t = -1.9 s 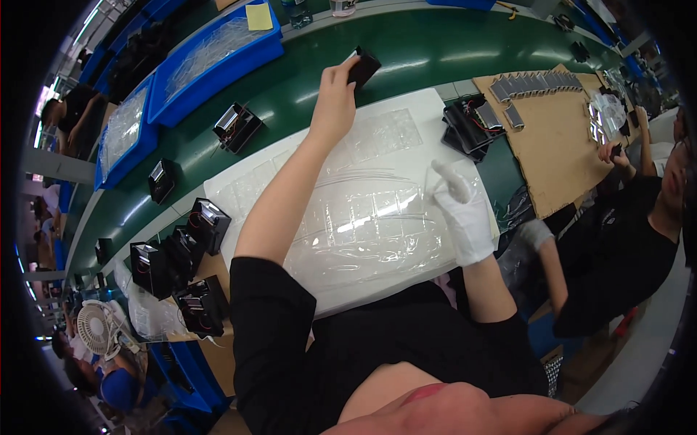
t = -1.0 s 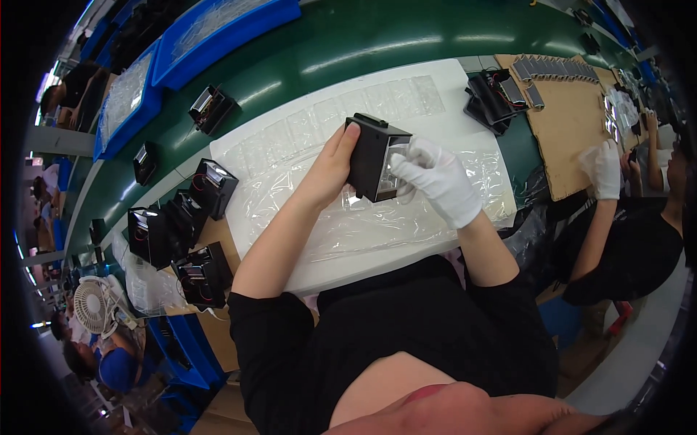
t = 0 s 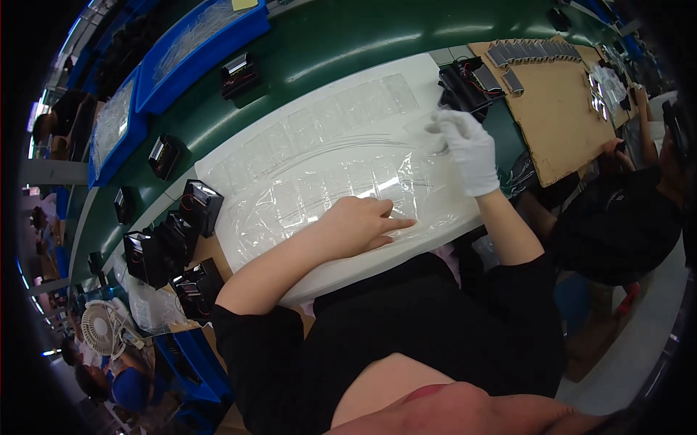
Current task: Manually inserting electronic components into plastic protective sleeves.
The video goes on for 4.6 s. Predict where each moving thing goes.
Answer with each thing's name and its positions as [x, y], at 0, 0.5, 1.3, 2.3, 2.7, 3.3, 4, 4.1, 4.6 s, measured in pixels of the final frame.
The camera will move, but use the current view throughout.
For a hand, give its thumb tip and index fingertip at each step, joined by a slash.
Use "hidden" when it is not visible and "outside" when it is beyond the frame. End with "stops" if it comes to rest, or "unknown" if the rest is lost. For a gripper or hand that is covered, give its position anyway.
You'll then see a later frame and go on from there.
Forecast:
black plastic housing: [474, 82] [474, 81] [368, 150] [278, 76] stops
black plastic housing: [458, 100] [458, 100] [458, 100] [458, 100] [458, 100] [461, 81] [335, 141] [334, 142] [351, 133]
clear plastic pane: [426, 130] [502, 130] [392, 150] hidden hidden hidden hidden hidden hidden
left hand: [388, 233]/[407, 216] [470, 108]/[474, 90] [352, 95]/[366, 114] [385, 258]/[391, 230] [389, 247]/[394, 222] [461, 99]/[461, 85] [299, 98]/[343, 108] [298, 98]/[343, 106] [310, 89]/[346, 101]
right hand: [434, 133]/[431, 122] [515, 135]/[515, 124] [401, 150]/[395, 148] [399, 179]/[384, 159] [413, 150]/[405, 134] [542, 133]/[540, 119] [377, 125]/[378, 121] [377, 124]/[381, 125] [382, 128]/[382, 133]

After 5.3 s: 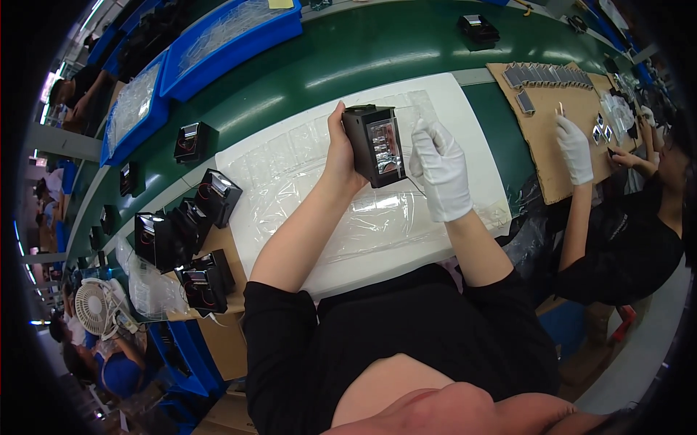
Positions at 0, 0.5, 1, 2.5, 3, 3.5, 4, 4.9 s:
black plastic housing: [374, 145] [378, 151] [385, 120] [126, 197] stops
black plastic housing: [478, 29] [478, 29] [478, 29] [478, 29] [366, 39] [348, 92] [348, 132] [105, 234]
clear plastic pane: [405, 136] [392, 153] hidden hidden hidden hidden hidden hidden
clear plastic pane: hidden hidden hidden hidden [421, 134] [398, 120] [371, 140] hidden
left hand: [340, 103]/[380, 114] [337, 109]/[379, 123] [374, 131]/[347, 105] [408, 262]/[420, 232] [363, 62]/[363, 43] [320, 83]/[340, 90] [327, 112]/[342, 118] [318, 220]/[311, 200]
right hand: [413, 131]/[404, 139] [393, 149]/[390, 151] [387, 159]/[385, 131] [400, 160]/[399, 147] [438, 123]/[435, 120] [406, 120]/[405, 112] [370, 148]/[371, 138] [373, 133]/[370, 123]

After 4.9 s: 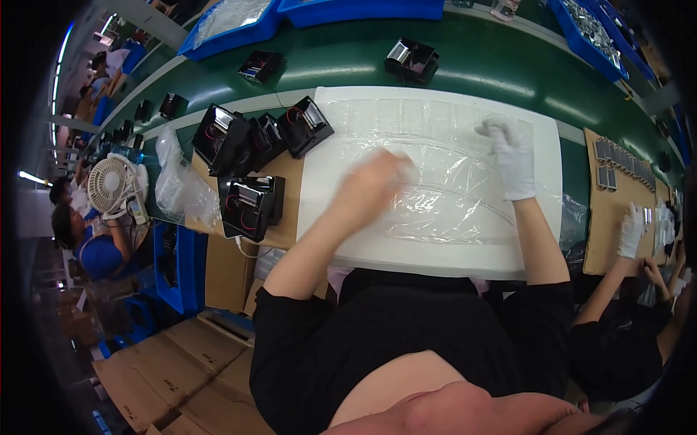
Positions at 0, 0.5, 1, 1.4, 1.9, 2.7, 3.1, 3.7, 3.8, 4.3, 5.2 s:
black plastic housing: [306, 125] [360, 141] [398, 182] [418, 171] [245, 80] stops
black plastic housing: [221, 138] [221, 138] [221, 138] [221, 138] [221, 138] [221, 138] [238, 139] [384, 124] [384, 124] [397, 156] [405, 155]
clear plastic pane: hidden [421, 148] [422, 161] [422, 169] hidden hidden hidden hidden hidden hidden hidden
clear plastic pane: hidden hidden hidden hidden hidden [461, 120] [435, 132] [439, 148] [435, 145] [456, 143] [429, 152]
left hand: [395, 192]/[397, 171] [339, 125]/[340, 119] [383, 139]/[387, 157] [404, 129]/[400, 148] [413, 118]/[402, 117] [333, 152]/[321, 130] [226, 133]/[218, 117] [331, 187]/[318, 162] [347, 183]/[332, 150] [391, 187]/[404, 129] [388, 115]/[399, 107]
right hand: [478, 138]/[477, 129] [436, 150]/[432, 138] [429, 163]/[427, 165] [426, 166]/[425, 162] [431, 181]/[433, 154] [478, 117]/[463, 117] [457, 129]/[448, 117] [446, 148]/[439, 139] [445, 144]/[438, 137] [463, 143]/[456, 137] [432, 155]/[436, 149]

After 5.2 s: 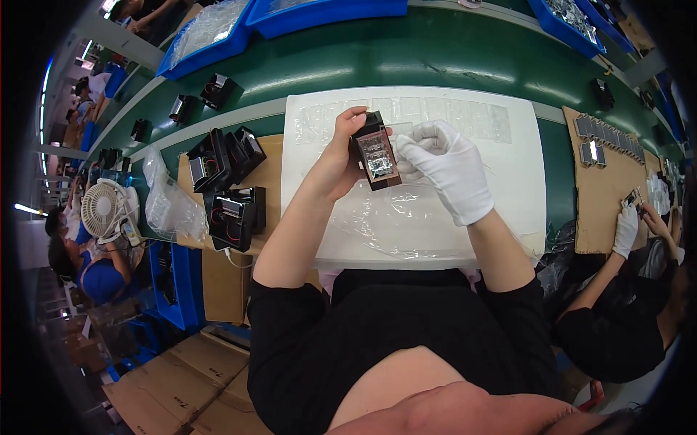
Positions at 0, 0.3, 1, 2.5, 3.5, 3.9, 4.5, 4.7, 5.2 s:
black plastic housing: [376, 152] [374, 152] [435, 85] [289, 63] stops
black plastic housing: [208, 161] [208, 161] [208, 161] [209, 158] [354, 151] [374, 125] [347, 46] stops
black plastic housing: [602, 92] [602, 92] [602, 92] [602, 92] [602, 92] [602, 92] [602, 92] [602, 92] [465, 45]
clear plastic film sheet: [392, 209] [392, 209] [392, 209] [392, 209] [392, 209] [392, 209] [446, 235] [432, 190] [533, 285]
clear plastic pane: hidden hidden hidden [404, 110] [386, 143] hidden hidden hidden hidden
left hand: [355, 115]/[369, 106] [366, 122]/[362, 108] [383, 190]/[353, 151] [230, 153]/[206, 140] [328, 128]/[357, 125] [365, 120]/[355, 106] [410, 225]/[423, 201] [399, 154]/[405, 142] [444, 65]/[450, 49]
right hand: [402, 150]/[405, 144] [404, 150]/[407, 141] [438, 93]/[448, 83] [428, 96]/[416, 92] [390, 144]/[386, 145] [387, 138]/[397, 119] [455, 92]/[457, 72] [460, 134]/[459, 96] [553, 285]/[567, 278]

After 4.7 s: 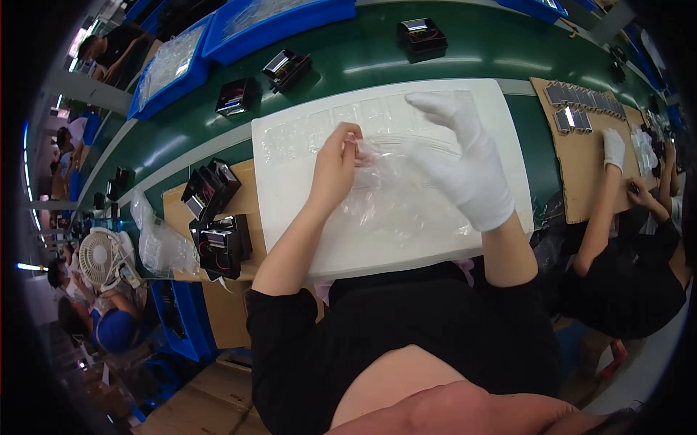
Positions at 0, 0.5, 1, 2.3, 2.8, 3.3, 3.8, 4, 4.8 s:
black plastic housing: [421, 36] [409, 37] [215, 73] [190, 185] stops
clear plastic film sheet: [397, 196] [527, 267] hidden hidden hidden hidden hidden hidden hidden
strip of clear plastic panes: [370, 116] [370, 116] [370, 116] [378, 139] [409, 129] [424, 138] [446, 139] stops
left hand: [368, 160]/[372, 146] [402, 60]/[406, 42] [219, 124]/[209, 102] [370, 142]/[373, 126] [373, 127]/[376, 111] [402, 143]/[406, 122] [397, 144]/[405, 123] [394, 143]/[403, 124] [392, 134]/[399, 119]
right hand: [418, 133]/[411, 93] [550, 261]/[564, 252] [621, 212]/[627, 200] [445, 161]/[438, 134] [444, 110]/[458, 117] [466, 105]/[472, 118] [482, 103]/[488, 110] [432, 127]/[433, 126] [419, 127]/[418, 123]

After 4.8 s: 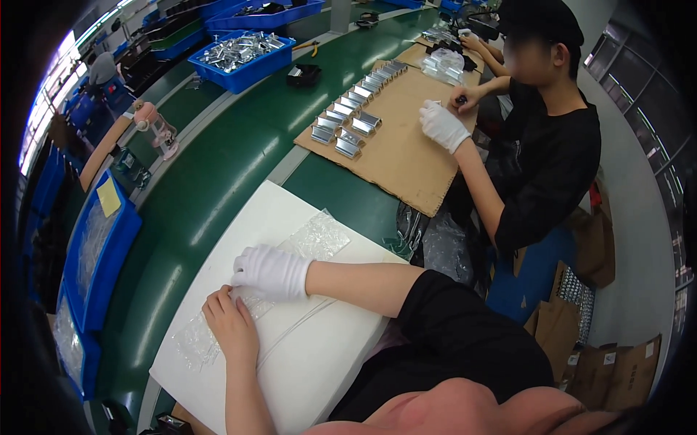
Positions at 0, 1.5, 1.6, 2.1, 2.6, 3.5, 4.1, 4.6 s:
black plastic housing: [303, 75] [303, 75] [303, 75] [303, 75] [303, 75] [212, 155] [290, 193] [309, 197]
left hand: [238, 305]/[231, 289] [241, 302]/[235, 289] [240, 300]/[235, 288] [239, 297]/[235, 289] [241, 299]/[236, 288] [276, 302]/[268, 281] [272, 306]/[250, 285] [241, 313]/[226, 303]
right hand: [246, 284]/[244, 281] [250, 300]/[237, 282] [248, 298]/[236, 281] [249, 296]/[237, 280] [251, 297]/[238, 279] [220, 165]/[223, 155] [282, 178]/[286, 171] [241, 287]/[252, 280]

